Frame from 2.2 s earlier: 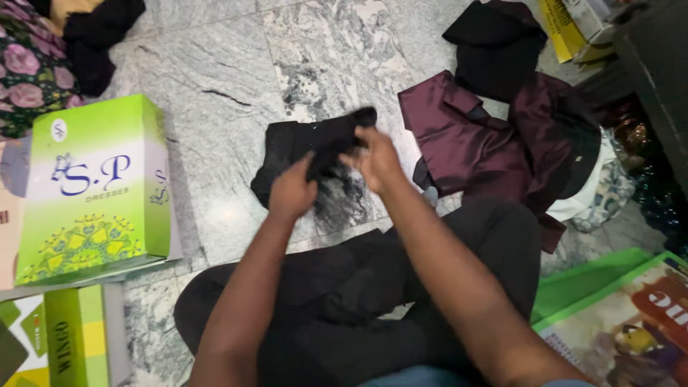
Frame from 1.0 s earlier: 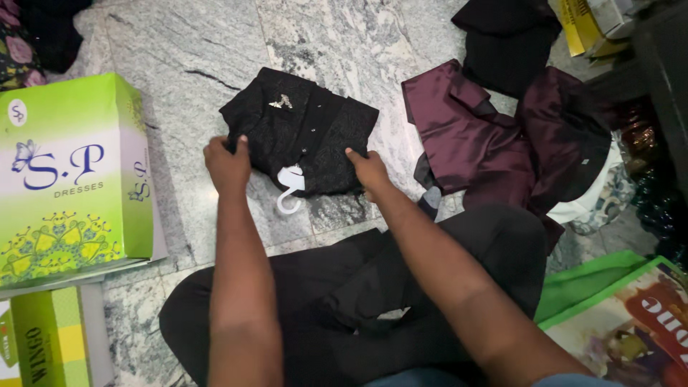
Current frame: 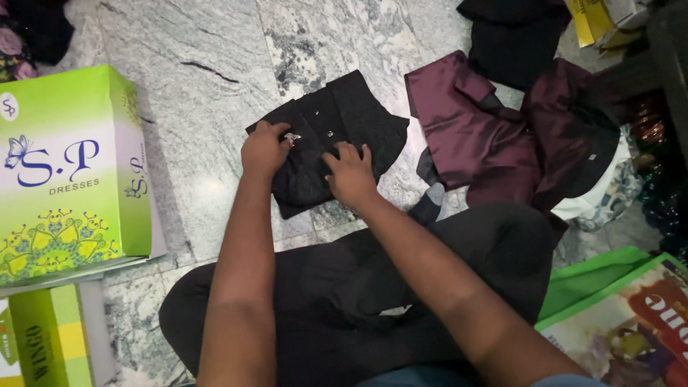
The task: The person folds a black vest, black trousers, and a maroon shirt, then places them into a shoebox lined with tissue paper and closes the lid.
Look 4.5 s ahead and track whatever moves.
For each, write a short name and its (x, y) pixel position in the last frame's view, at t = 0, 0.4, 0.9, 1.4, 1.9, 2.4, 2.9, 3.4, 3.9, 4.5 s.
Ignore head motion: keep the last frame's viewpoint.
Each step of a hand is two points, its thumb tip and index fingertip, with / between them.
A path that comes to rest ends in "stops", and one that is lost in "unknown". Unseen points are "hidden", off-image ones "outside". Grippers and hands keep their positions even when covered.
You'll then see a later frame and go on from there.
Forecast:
black vest on white hanger: (326, 140) (331, 132) (323, 124) (331, 126) (332, 122) (333, 122) (333, 122) (334, 121) (334, 124) (346, 119)
left hand: (290, 140)/(285, 128) (302, 170)/(309, 175) (320, 171)/(309, 167) (338, 161)/(335, 156) (351, 166)/(342, 144) (349, 168)/(343, 150) (343, 172)/(342, 151) (340, 194)/(345, 184) (344, 191)/(347, 163) (321, 138)/(308, 102)
right hand: (328, 179)/(325, 155) (360, 132)/(351, 108) (348, 173)/(350, 137) (361, 140)/(363, 136) (357, 151)/(358, 146) (358, 142)/(362, 136) (362, 143)/(363, 135) (364, 144)/(363, 137) (363, 146)/(362, 139) (372, 143)/(399, 117)

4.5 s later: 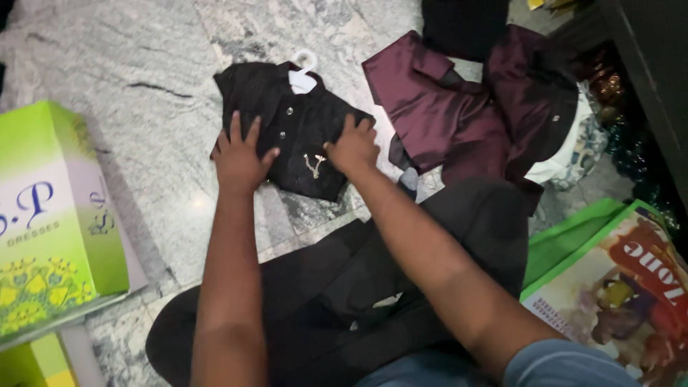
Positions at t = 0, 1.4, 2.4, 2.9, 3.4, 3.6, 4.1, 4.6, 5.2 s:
black vest on white hanger: (292, 129) (290, 106) stops
black trousers: (464, 27) (464, 27) outside outside outside outside outside (204, 43) (237, 114)
maroon satin shirt: hidden outside outside (363, 43) hidden hidden hidden (554, 84) (554, 84)
left hand: (274, 150)/(253, 117) (456, 34)/outside outside (338, 40)/(333, 44) (489, 84)/(482, 61) (348, 36)/(294, 24) (141, 112)/(138, 106) (78, 146)/(64, 124) (217, 145)/(207, 140)
right hand: (325, 147)/(348, 118) (458, 35)/(465, 17) outside unknown

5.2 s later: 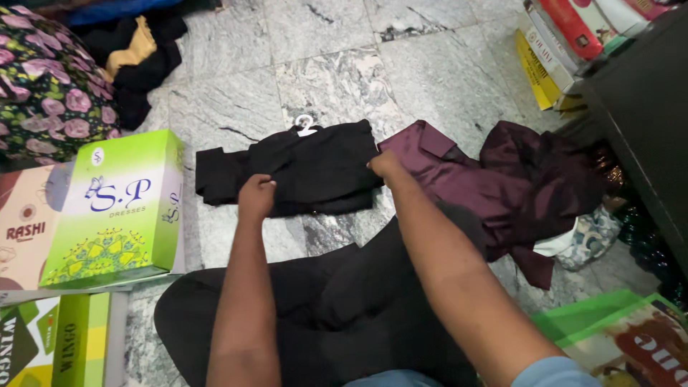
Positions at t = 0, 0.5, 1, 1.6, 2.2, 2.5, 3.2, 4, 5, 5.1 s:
black trousers: (296, 167) (297, 160) (292, 159) (288, 161) (294, 160) (287, 160) (286, 162) (286, 162) (281, 160) (281, 159)
left hand: (274, 183)/(268, 178) (327, 170)/(323, 161) (328, 153)/(321, 144) (323, 152)/(318, 147) (307, 150)/(291, 134) (309, 160)/(305, 132) (314, 163)/(318, 139) (312, 153)/(306, 136) (317, 145)/(319, 149) (318, 145)/(320, 149)
right hand: (367, 164)/(375, 162) (371, 157)/(379, 142) (336, 165)/(333, 161) (353, 143)/(357, 146) (358, 143)/(355, 137) (359, 140)/(353, 132) (351, 150)/(339, 137) (348, 148)/(334, 134) (334, 149)/(330, 139) (330, 154)/(330, 143)

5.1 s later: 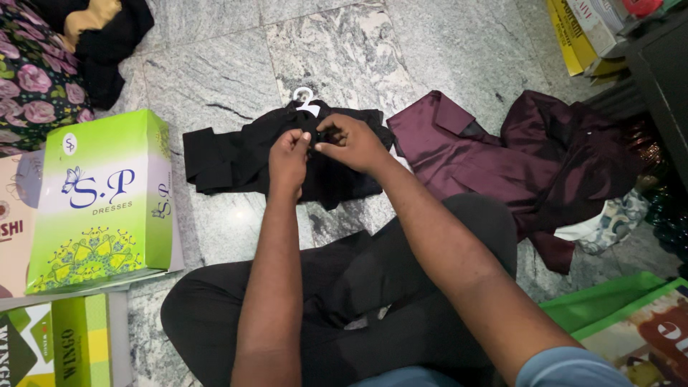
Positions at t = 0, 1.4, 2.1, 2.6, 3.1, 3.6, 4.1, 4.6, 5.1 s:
black trousers: (267, 156) (289, 161) (278, 159) stops
left hand: (308, 135)/(311, 139) (281, 152)/(285, 154) (315, 147)/(315, 137) (309, 149)/(310, 141) (311, 146)/(307, 143) (325, 149)/(312, 144) (318, 150)/(308, 150) (322, 148)/(310, 146) (318, 144)/(307, 145)
right hand: (324, 146)/(322, 134) (352, 138)/(345, 134) (346, 121)/(353, 89) (326, 150)/(326, 146) (327, 150)/(328, 144) (329, 147)/(330, 145) (321, 148)/(330, 141) (330, 138)/(333, 137) (359, 121)/(360, 120)

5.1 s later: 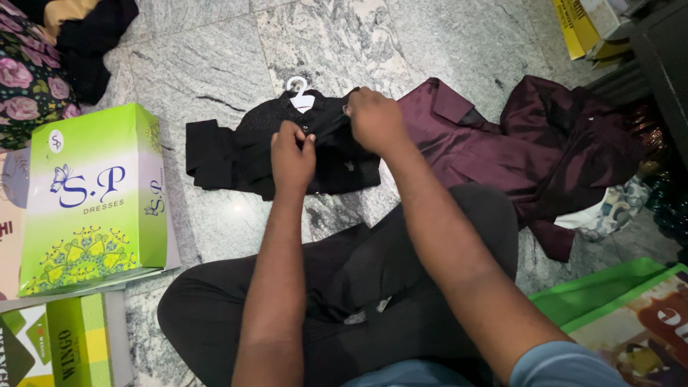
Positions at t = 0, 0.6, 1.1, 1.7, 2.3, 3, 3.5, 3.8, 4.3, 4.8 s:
left hand: (312, 135)/(300, 137) (327, 142)/(325, 140) (322, 143)/(315, 135) (328, 123)/(326, 113) (325, 119)/(325, 115) (327, 129)/(318, 122) (322, 126)/(308, 124) (322, 125)/(309, 124) (328, 130)/(324, 125) (320, 132)/(309, 125)
right hand: (353, 109)/(354, 109) (361, 116)/(374, 117) (361, 96)/(356, 102) (346, 115)/(343, 108) (336, 118)/(336, 112) (335, 120)/(335, 112) (330, 124)/(333, 115) (331, 125)/(337, 115) (341, 118)/(344, 116) (349, 131)/(347, 119)

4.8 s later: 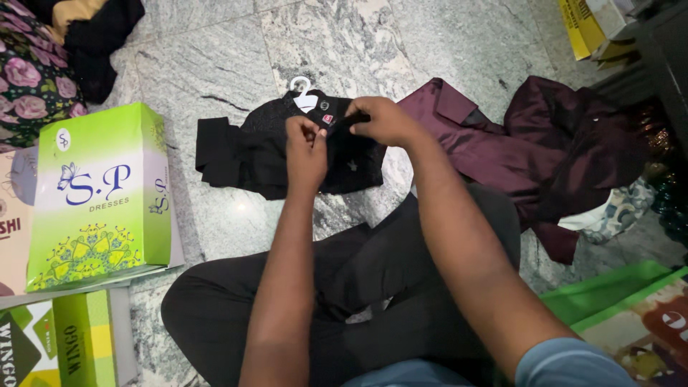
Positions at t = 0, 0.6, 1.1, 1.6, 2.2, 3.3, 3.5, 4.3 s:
black trousers: (277, 156) (270, 156) (274, 158) (273, 158) (358, 111) (394, 113) (398, 116) (370, 113)
left hand: (323, 132)/(312, 126) (321, 121)/(315, 108) (326, 124)/(323, 110) (332, 128)/(328, 112) (262, 140)/(259, 127) (297, 200)/(295, 192) (323, 223)/(328, 210) (196, 185)/(193, 177)
right hand: (352, 131)/(350, 119) (339, 123)/(351, 119) (340, 123)/(346, 119) (336, 126)/(331, 117) (454, 42)/(457, 32) (505, 27)/(513, 16) (490, 35)/(501, 25) (493, 33)/(498, 25)

